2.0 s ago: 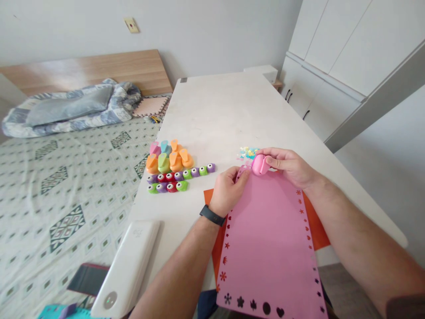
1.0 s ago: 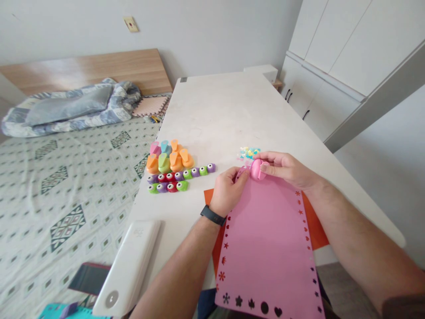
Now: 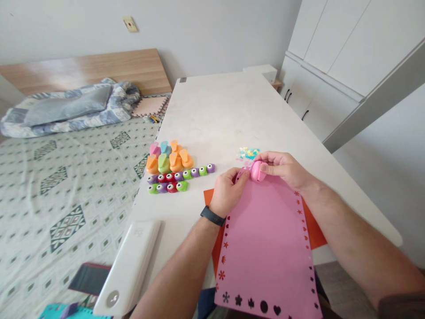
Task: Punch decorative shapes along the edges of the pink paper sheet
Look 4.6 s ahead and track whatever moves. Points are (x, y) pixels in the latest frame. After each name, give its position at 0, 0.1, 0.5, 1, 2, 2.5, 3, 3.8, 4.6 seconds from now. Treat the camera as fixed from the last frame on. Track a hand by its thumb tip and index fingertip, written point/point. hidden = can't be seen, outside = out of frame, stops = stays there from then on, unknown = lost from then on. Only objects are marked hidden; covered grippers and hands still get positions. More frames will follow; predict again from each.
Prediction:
pink paper sheet: (266, 236) (266, 236) (267, 237) (265, 236) (265, 239) (266, 242) (265, 242) (264, 243) (261, 243)
large pink craft punch: (258, 171) (258, 171) (260, 172) (263, 163) (270, 150) (269, 153) (262, 160) (289, 136) (279, 132)
left hand: (250, 171)/(248, 179) (250, 171)/(248, 180) (250, 173)/(249, 182) (247, 173)/(241, 185) (249, 176)/(245, 185) (265, 204)/(261, 204) (266, 202)/(259, 204) (257, 186)/(250, 191) (256, 186)/(248, 193)
right hand: (259, 167)/(256, 163) (259, 167)/(256, 163) (259, 165)/(257, 163) (265, 156)/(260, 153) (275, 143)/(278, 146) (277, 144)/(277, 151) (270, 149)/(268, 160) (289, 128)/(292, 129) (279, 131)/(282, 128)

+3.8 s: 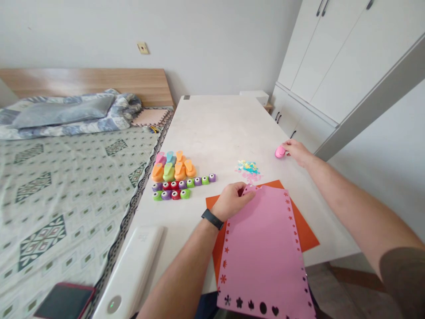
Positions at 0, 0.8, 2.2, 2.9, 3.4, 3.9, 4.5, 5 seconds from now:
large pink craft punch: (280, 152) (272, 149) stops
orange craft punch: (190, 168) (190, 168) (190, 169) (239, 153) (260, 171) (260, 179) stops
right hand: (280, 146)/(283, 146) (272, 148)/(274, 146) (182, 170)/(189, 166) (242, 153)/(247, 153) (264, 171)/(259, 164) (263, 178)/(257, 170) (261, 181)/(256, 175) (261, 181)/(258, 176)

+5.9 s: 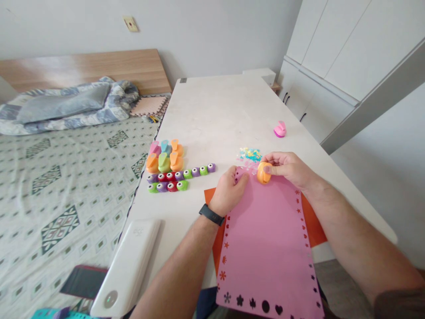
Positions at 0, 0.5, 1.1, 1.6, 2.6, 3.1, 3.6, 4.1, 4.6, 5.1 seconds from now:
orange craft punch: (264, 173) (268, 160) (277, 146) (273, 149) (294, 129) (290, 128) stops
left hand: (248, 174)/(245, 179) (247, 173)/(243, 180) (246, 174)/(241, 181) (260, 190)/(255, 193) (259, 190)/(251, 196) (259, 190)/(250, 197) (259, 190)/(250, 197) (259, 191)/(248, 196) (259, 194)/(253, 198) (258, 192)/(246, 196)
right hand: (262, 170)/(262, 166) (270, 157)/(267, 153) (283, 140)/(280, 140) (277, 146)/(284, 144) (295, 131)/(295, 124) (289, 124)/(291, 120) (289, 125)/(291, 122) (279, 126)/(281, 123) (263, 157)/(262, 163) (260, 157)/(259, 163)

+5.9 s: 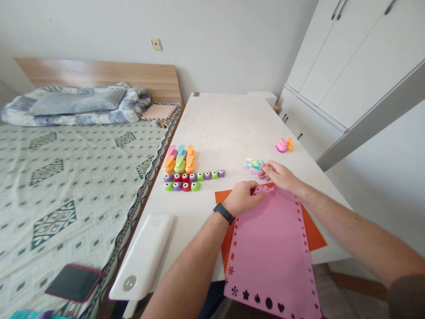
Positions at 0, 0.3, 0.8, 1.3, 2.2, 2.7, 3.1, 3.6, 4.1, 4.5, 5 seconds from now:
pink paper sheet: (270, 240) (271, 240) (270, 241) (268, 242) (272, 228) (273, 227) (272, 228) (272, 228) (271, 228) (271, 228) (276, 227)
orange craft punch: (191, 165) (191, 165) (191, 165) (191, 165) (273, 167) (273, 175) stops
right hand: (262, 164)/(262, 171) (255, 155)/(256, 160) (187, 160)/(198, 161) (187, 159)/(192, 160) (280, 164)/(273, 158) (277, 173)/(269, 165) stops

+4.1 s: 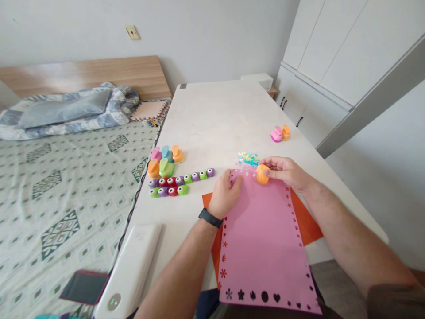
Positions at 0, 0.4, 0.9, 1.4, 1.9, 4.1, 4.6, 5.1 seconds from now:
pink paper sheet: (262, 232) (261, 233) (267, 231) (267, 235) (266, 236) (267, 247) stops
orange craft punch: (263, 175) (263, 174) (263, 172) (269, 159) (267, 154) hidden hidden (293, 133)
left hand: (242, 176)/(240, 180) (242, 177)/(240, 181) (242, 177)/(239, 183) (242, 177)/(238, 184) (242, 178)/(238, 184) (250, 197)/(242, 199) stops
right hand: (263, 172)/(259, 165) (262, 171)/(259, 166) (264, 170)/(260, 163) (274, 153)/(271, 150) (270, 158)/(271, 145) unknown

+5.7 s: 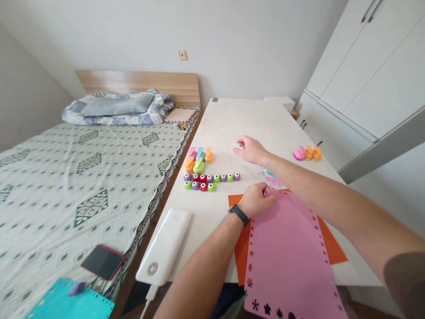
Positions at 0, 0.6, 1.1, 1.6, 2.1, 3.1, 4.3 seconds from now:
pink paper sheet: (290, 248) (288, 247) (287, 245) (294, 244) (291, 241) (288, 236) (286, 236)
orange craft punch: (209, 156) (209, 157) (260, 154) (303, 174) (301, 178) (300, 180) (298, 186)
right hand: (234, 149)/(238, 143) (206, 153)/(211, 152) (261, 150)/(267, 148) (308, 173)/(303, 166) (305, 175)/(299, 169) (303, 177)/(296, 172) (299, 185)/(293, 179)

